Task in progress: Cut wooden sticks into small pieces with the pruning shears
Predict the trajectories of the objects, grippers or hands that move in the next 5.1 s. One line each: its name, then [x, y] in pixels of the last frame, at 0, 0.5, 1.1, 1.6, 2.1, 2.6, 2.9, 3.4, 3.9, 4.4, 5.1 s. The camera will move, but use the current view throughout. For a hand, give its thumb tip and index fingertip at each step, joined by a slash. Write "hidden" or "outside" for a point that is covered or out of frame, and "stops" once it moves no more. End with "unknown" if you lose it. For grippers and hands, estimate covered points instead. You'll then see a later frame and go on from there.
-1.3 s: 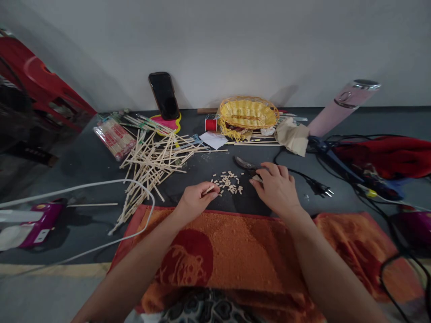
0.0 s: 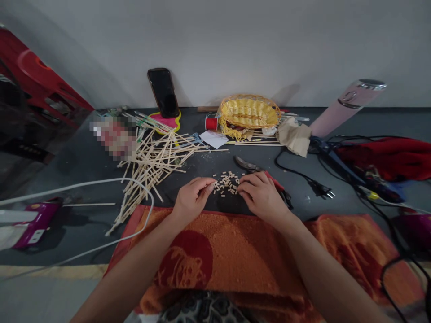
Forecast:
pruning shears with red and white handles: [261, 176] [261, 176] [261, 176] [261, 176] [261, 176] [261, 176] [261, 176] [261, 176] [261, 176] [261, 176] [262, 167]
short wooden stick: [212, 184] [214, 186] [216, 186] [217, 188] [222, 192] [220, 198] [222, 199] [223, 197] [223, 197] [221, 196] [212, 185]
left hand: [212, 186]/[216, 183] [213, 188]/[218, 185] [215, 191]/[220, 186] [215, 189]/[220, 188] [222, 196]/[223, 196] [222, 200]/[222, 202] [222, 201]/[223, 203] [223, 198]/[225, 201] [223, 198]/[224, 202] [221, 198]/[222, 202] [212, 186]/[213, 190]
right hand: [242, 190]/[238, 191] [238, 191]/[229, 186] [234, 185]/[229, 185] [237, 186]/[230, 187] [233, 197]/[226, 195] [231, 201]/[224, 202] [234, 200]/[226, 202] [231, 200]/[227, 198] [233, 201]/[227, 200] [233, 199]/[228, 197] [258, 174]/[262, 173]

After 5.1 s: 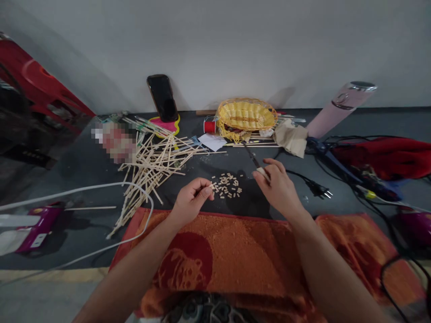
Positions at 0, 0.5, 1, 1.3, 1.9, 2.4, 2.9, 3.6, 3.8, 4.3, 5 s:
pruning shears with red and white handles: [259, 168] [230, 183] [229, 183] [228, 182] [229, 183] [229, 182] [230, 180] [229, 183] [228, 183] [241, 173] [256, 177]
short wooden stick: [211, 187] [200, 180] [201, 180] [200, 181] [201, 182] [202, 182] [204, 184] [202, 182] [201, 182] [206, 182] [221, 197]
left hand: [211, 187]/[212, 191] [202, 182]/[203, 182] [204, 185]/[206, 188] [205, 185]/[206, 188] [205, 185]/[206, 189] [205, 185]/[206, 189] [205, 185]/[207, 189] [205, 185]/[206, 189] [205, 185]/[206, 188] [206, 184]/[208, 187] [223, 198]/[223, 204]
right hand: [256, 175]/[260, 175] [244, 195]/[235, 189] [243, 195]/[235, 185] [243, 194]/[235, 185] [242, 192]/[235, 186] [242, 191]/[236, 186] [243, 192]/[234, 188] [243, 192]/[234, 186] [242, 193]/[234, 188] [250, 185]/[245, 178] [226, 201]/[226, 201]

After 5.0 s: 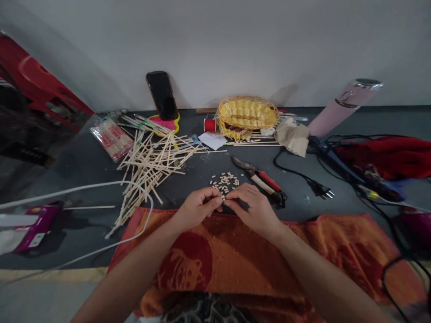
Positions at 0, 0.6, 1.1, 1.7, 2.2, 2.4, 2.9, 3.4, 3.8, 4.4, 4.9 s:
pruning shears with red and white handles: [259, 178] [259, 178] [259, 178] [259, 178] [259, 178] [259, 178] [259, 178] [259, 178] [256, 175] [259, 165] [230, 181]
short wooden stick: [222, 197] [222, 197] [222, 196] [223, 196] [222, 196] [222, 196] [221, 193] [214, 185] [211, 182] [204, 177] [203, 178]
left hand: [224, 198]/[223, 204] [224, 199]/[224, 203] [223, 198]/[223, 200] [223, 198]/[223, 200] [221, 199]/[223, 199] [221, 199]/[222, 199] [220, 197]/[221, 197] [214, 188]/[214, 191] [211, 184]/[212, 188] [204, 178]/[206, 180] [204, 180]/[206, 181]
right hand: [227, 202]/[227, 201] [227, 199]/[226, 202] [227, 199]/[226, 202] [227, 198]/[225, 202] [227, 198]/[226, 200] [227, 198]/[225, 200] [233, 193]/[231, 194] [255, 179]/[253, 177] [258, 183]/[262, 183] [255, 185]/[257, 182] [248, 196]/[237, 185]

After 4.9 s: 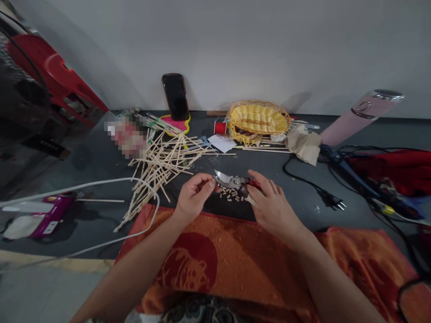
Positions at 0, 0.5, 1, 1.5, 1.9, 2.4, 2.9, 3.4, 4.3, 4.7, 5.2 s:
pruning shears with red and white handles: [242, 185] [239, 187] [239, 191] [240, 192] [240, 191] [241, 192] [240, 194] [246, 189] [246, 190] [243, 193] [245, 189]
short wooden stick: [213, 179] [213, 183] [214, 185] [213, 187] [212, 185] [213, 186] [210, 189] [216, 186] [216, 188] [213, 194] [215, 185]
left hand: [215, 182]/[216, 183] [217, 185]/[219, 188] [219, 187]/[219, 193] [217, 189]/[218, 198] [217, 186]/[216, 195] [218, 188]/[214, 195] [216, 193]/[216, 199] [218, 188]/[217, 193] [217, 189]/[215, 194] [214, 193]/[211, 200] [217, 187]/[217, 191]
right hand: [257, 201]/[245, 190] [251, 202]/[241, 191] [248, 202]/[242, 178] [251, 199]/[241, 178] [253, 198]/[241, 180] [252, 199]/[242, 179] [253, 200]/[239, 181] [257, 197]/[246, 177] [257, 196]/[245, 178] [254, 197]/[241, 181] [257, 198]/[245, 178]

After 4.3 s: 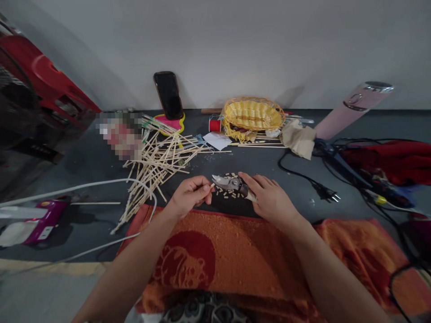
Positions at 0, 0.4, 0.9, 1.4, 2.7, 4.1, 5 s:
short wooden stick: [211, 186] [208, 191] [210, 182] [211, 182] [208, 187] [208, 186] [202, 177]
left hand: [212, 186]/[210, 192] [209, 191]/[206, 198] [212, 185]/[213, 189] [211, 182]/[211, 185] [209, 184]/[209, 194] [208, 186]/[207, 197] [199, 182]/[200, 189]
right hand: [253, 192]/[240, 174] [249, 193]/[236, 178] [253, 193]/[240, 175] [254, 192]/[241, 174] [253, 194]/[238, 176] [253, 193]/[238, 176] [256, 191]/[249, 185]

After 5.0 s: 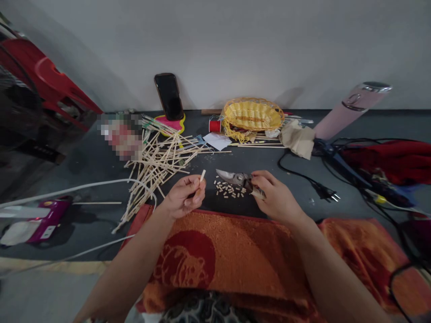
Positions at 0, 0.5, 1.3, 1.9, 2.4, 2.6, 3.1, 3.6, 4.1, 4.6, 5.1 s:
pruning shears with red and white handles: [244, 182] [238, 183] [236, 183] [235, 184] [236, 188] [237, 186] [238, 186] [239, 182] [239, 184] [240, 187] [262, 175]
short wooden stick: [202, 177] [210, 179] [210, 181] [210, 181] [209, 186] [211, 184] [210, 185] [212, 180] [211, 183] [211, 190] [216, 187]
left hand: [199, 182]/[200, 189] [210, 180]/[211, 188] [212, 182]/[213, 187] [211, 183]/[212, 185] [212, 187]/[210, 195] [212, 183]/[213, 191] [211, 186]/[213, 192] [212, 181]/[214, 184] [211, 183]/[214, 188] [212, 189]/[212, 198] [217, 188]/[218, 194]
right hand: [256, 190]/[249, 185] [253, 193]/[243, 186] [249, 193]/[242, 178] [248, 194]/[239, 175] [247, 193]/[237, 177] [250, 192]/[239, 175] [251, 191]/[239, 174] [251, 190]/[242, 173] [252, 192]/[240, 174] [250, 189]/[239, 173] [259, 183]/[264, 167]

